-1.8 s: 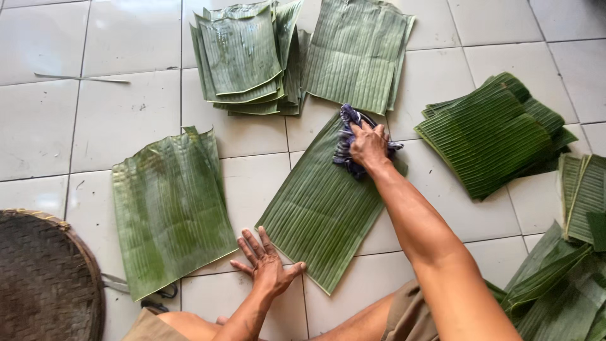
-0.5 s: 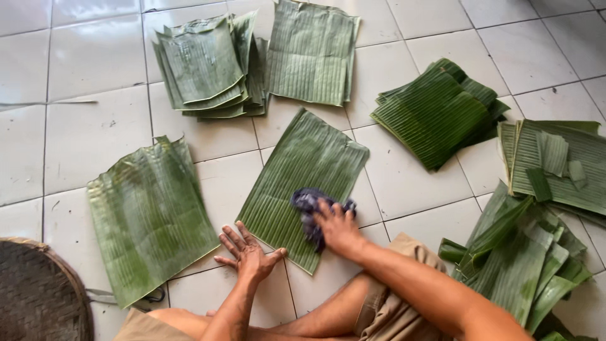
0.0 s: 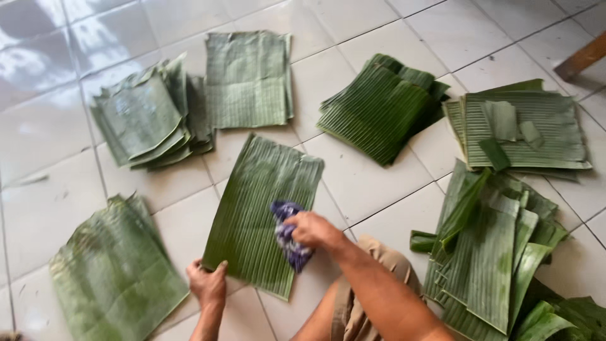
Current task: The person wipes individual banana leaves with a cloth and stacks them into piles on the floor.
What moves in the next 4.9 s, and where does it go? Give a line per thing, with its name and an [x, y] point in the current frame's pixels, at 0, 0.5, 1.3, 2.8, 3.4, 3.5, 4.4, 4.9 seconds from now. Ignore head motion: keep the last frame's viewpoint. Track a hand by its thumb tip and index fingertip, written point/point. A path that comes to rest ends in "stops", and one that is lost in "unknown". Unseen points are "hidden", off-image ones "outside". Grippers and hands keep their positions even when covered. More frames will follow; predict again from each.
purple striped cloth: [290, 234] [303, 223] [325, 191] [212, 254] [236, 244] [242, 271] [297, 198] [207, 264]
long green banana leaf piece: [262, 214] [342, 79] [382, 104] [380, 109] stops
banana leaf piece with split edge: [247, 80] [247, 80] [247, 80] [271, 215] [271, 215] [269, 213] [264, 225] [272, 216]
left hand: [224, 262]/[203, 260] [313, 138]/[335, 132] [360, 140]/[368, 127] [223, 271]/[204, 277] [222, 272]/[202, 274] [218, 274]/[202, 274] [223, 271]/[202, 273] [219, 277]/[208, 276]
right hand: [300, 234]/[285, 230] [307, 213]/[294, 209] [335, 182]/[329, 185] [229, 269]/[211, 257] [253, 249]/[242, 241] [261, 281]/[247, 279] [304, 192]/[306, 185] [225, 271]/[226, 271]

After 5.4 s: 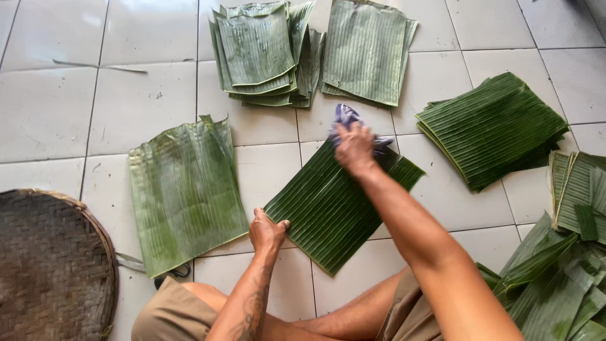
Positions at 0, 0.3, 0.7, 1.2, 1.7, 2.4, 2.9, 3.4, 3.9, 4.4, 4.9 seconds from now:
purple striped cloth: [351, 128] [275, 204] [334, 278] [357, 266] [278, 201] [293, 214] [319, 261] [366, 196] [306, 218] [361, 139] [358, 114]
banana leaf piece with split edge: [336, 201] [352, 188] [340, 191] [341, 182] [345, 176] [343, 179] [342, 189] [340, 192] [347, 184] [336, 196] [339, 198]
left hand: [286, 222]/[266, 214] [282, 218]/[265, 217] [284, 202]/[277, 204] [312, 254]/[318, 250] [260, 206]/[244, 187] [266, 206]/[240, 185] [270, 207]/[253, 184] [312, 243]/[285, 210] [316, 250]/[285, 210] [320, 256]/[282, 209] [319, 259]/[281, 212]
right hand: [346, 145]/[336, 128] [293, 224]/[282, 214] [341, 286]/[332, 277] [380, 258]/[370, 249] [284, 214]/[277, 208] [307, 223]/[291, 206] [340, 274]/[321, 261] [381, 204]/[367, 195] [322, 243]/[306, 235] [346, 153]/[347, 138] [374, 125]/[361, 112]

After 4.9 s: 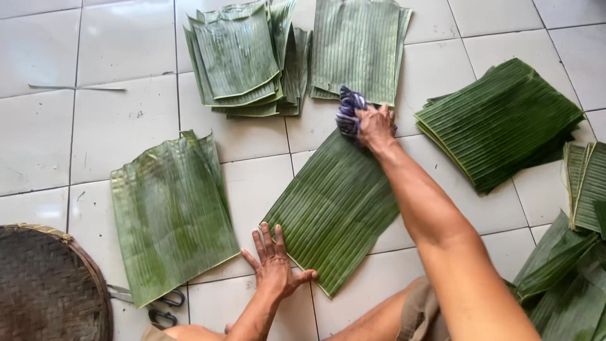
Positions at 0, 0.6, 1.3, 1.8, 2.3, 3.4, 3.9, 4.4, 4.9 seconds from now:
purple striped cloth: [352, 114] [328, 147] [396, 170] [362, 244] [458, 174] [512, 168] [408, 168] [429, 175] [280, 221]
banana leaf piece with split edge: [336, 207] [338, 207] [331, 199] [329, 187] [577, 66] [496, 119] stops
banana leaf piece with dark spot: [356, 50] [356, 50] [356, 50] [356, 50] [356, 50] [359, 39] [382, 56] [323, 199] [340, 198]
left hand: [318, 275]/[275, 226] [320, 275]/[277, 226] [314, 245]/[266, 218] [285, 201]/[283, 198] [595, 153]/[581, 129] [394, 110]/[386, 91] [381, 106]/[390, 99] [254, 230]/[258, 241] [267, 244]/[257, 243]
right hand: [370, 125]/[355, 111] [339, 166]/[331, 158] [412, 188]/[403, 165] [392, 252]/[353, 233] [462, 187]/[458, 171] [496, 178]/[522, 169] [412, 176]/[421, 154] [434, 185]/[448, 161] [288, 234]/[280, 228]

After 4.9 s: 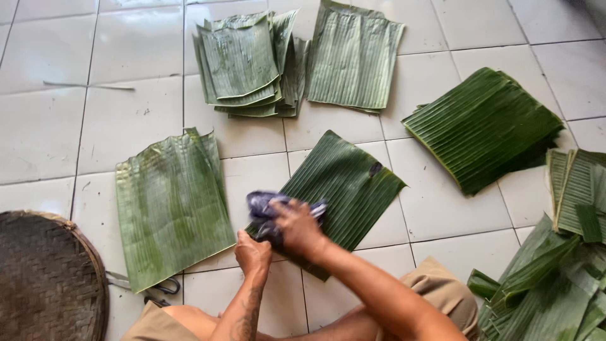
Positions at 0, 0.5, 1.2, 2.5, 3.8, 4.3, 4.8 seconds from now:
purple striped cloth: [275, 216] [298, 210] [319, 240] [256, 217] [314, 233] [316, 161] [288, 230]
left hand: [261, 240]/[252, 239] [273, 237]/[253, 237] [274, 236]/[253, 238] [259, 234]/[258, 236] [291, 258]/[260, 221] [297, 253]/[259, 218] [292, 261]/[260, 219]
right hand: [282, 229]/[274, 224] [303, 230]/[292, 222] [339, 255]/[325, 245] [269, 233]/[256, 229] [306, 231]/[298, 218] [311, 159]/[314, 141] [289, 243]/[281, 227]

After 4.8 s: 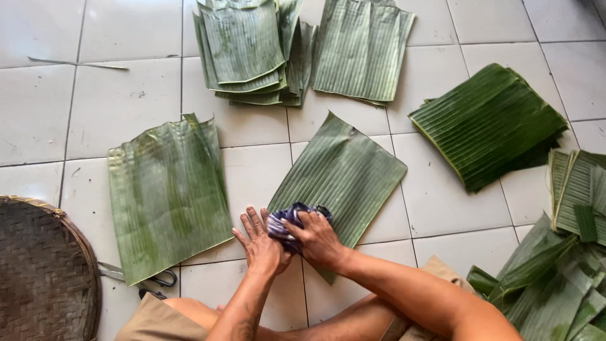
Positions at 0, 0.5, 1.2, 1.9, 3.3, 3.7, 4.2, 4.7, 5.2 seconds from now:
purple striped cloth: [291, 224] [309, 241] [350, 223] [352, 147] [401, 201] [485, 189] [471, 182] [439, 174] [429, 175]
banana leaf piece with dark spot: [339, 189] [341, 189] [335, 195] [331, 200] [488, 98] [490, 120] [486, 121] [486, 128] [486, 128]
creased banana leaf piece: [362, 50] [362, 50] [362, 50] [362, 50] [362, 50] [362, 50] [362, 50] [363, 49] [393, 59]
left hand: [293, 256]/[261, 212] [295, 257]/[264, 213] [301, 252]/[265, 213] [302, 247]/[263, 211] [467, 127]/[473, 121] [471, 156]/[491, 154] [456, 160]/[471, 148] [387, 97]/[380, 101] [384, 87]/[382, 96]
right hand: [291, 238]/[284, 222] [327, 256]/[308, 226] [367, 222]/[353, 204] [361, 153]/[353, 134] [412, 211]/[410, 184] [498, 193]/[490, 188] [482, 187]/[476, 185] [452, 177]/[445, 173] [439, 176]/[434, 172]

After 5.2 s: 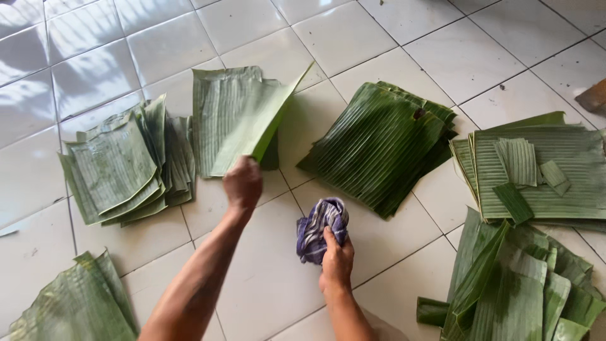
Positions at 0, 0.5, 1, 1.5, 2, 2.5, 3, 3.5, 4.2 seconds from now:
purple striped cloth: [321, 229] [313, 252] outside [208, 269] [272, 236] [291, 249] outside [269, 313] [322, 253]
creased banana leaf piece: [259, 123] [249, 280] [250, 282] [247, 301] [241, 297] [244, 293] [251, 284] [252, 277] [223, 288]
left hand: [248, 160]/[253, 166] [169, 329]/[177, 322] outside/[191, 340] outside/[174, 340] outside/[176, 339] outside/[176, 340] outside/[177, 337] [209, 330]/[180, 324] outside
right hand: [328, 229]/[328, 222] [315, 249]/[320, 241] outside [227, 267]/[207, 280] [291, 255]/[277, 232] [312, 261]/[296, 242] outside/[266, 339] [287, 323]/[272, 302] [325, 252]/[329, 247]

